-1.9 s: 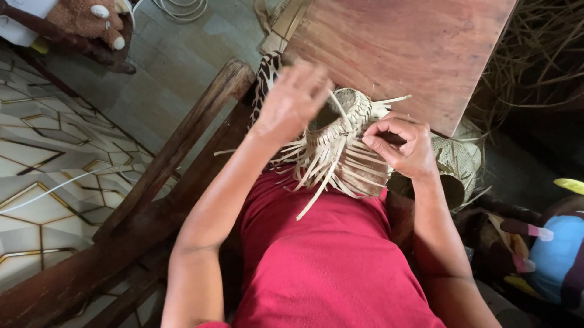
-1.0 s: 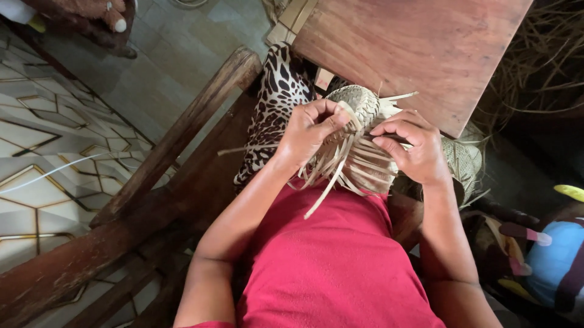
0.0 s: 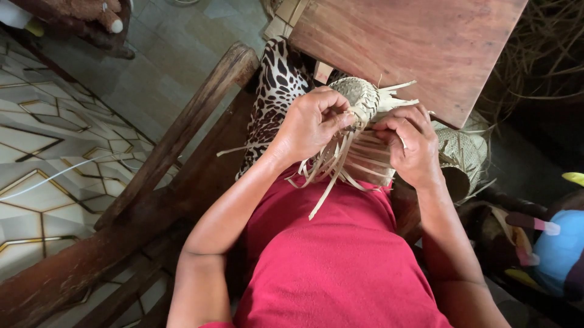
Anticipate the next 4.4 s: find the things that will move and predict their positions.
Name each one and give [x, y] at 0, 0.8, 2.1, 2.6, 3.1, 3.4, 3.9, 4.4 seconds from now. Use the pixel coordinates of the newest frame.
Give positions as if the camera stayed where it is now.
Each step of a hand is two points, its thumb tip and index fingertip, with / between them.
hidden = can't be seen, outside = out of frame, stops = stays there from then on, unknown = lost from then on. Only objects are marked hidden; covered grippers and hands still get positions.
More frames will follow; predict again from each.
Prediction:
left hand: [351, 116]/[350, 115] [351, 115]/[345, 114] [341, 131]/[336, 126] [340, 133]/[339, 126] [341, 134]/[340, 127] [343, 138]/[343, 131] [351, 133]/[341, 116] [336, 138]/[357, 112]
right hand: [376, 126]/[376, 128] [372, 126]/[374, 126] [386, 133]/[370, 132] [417, 133]/[415, 120] [373, 135]/[382, 128] [387, 129]/[394, 131] [407, 131]/[414, 134] [457, 130]/[458, 105]

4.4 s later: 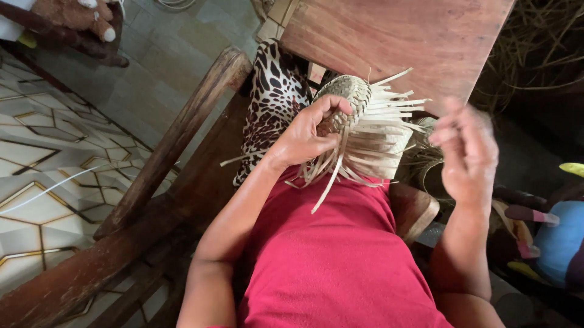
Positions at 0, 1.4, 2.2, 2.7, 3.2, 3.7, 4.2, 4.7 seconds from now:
partly woven palm-leaf basket: [357, 127] [362, 130] [368, 131] [361, 123] [360, 116] [354, 110] [345, 107] [351, 110]
left hand: [329, 139]/[349, 113] [374, 112]/[375, 114] [357, 92]/[373, 94] [346, 106]/[342, 100] [361, 115]/[358, 108] [368, 119]/[358, 118] [339, 103]/[329, 107] [328, 84]/[331, 77]
right hand: [449, 127]/[449, 102] [376, 128]/[377, 126] [374, 126]/[377, 123] [382, 119]/[383, 119] [376, 141]/[382, 123] [362, 129]/[369, 128] [359, 116]/[360, 113] [375, 105]/[372, 104]

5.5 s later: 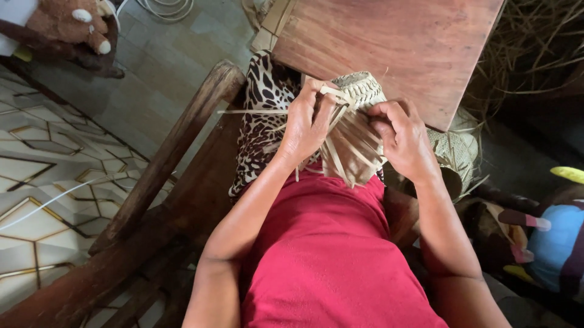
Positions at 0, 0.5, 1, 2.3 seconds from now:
left hand: [330, 90]/[336, 88] [341, 90]/[347, 84] [331, 86]/[334, 84] [315, 83]/[313, 85]
right hand: [374, 119]/[371, 109] [378, 115]/[375, 109] [370, 109]/[365, 102] [354, 104]/[345, 94]

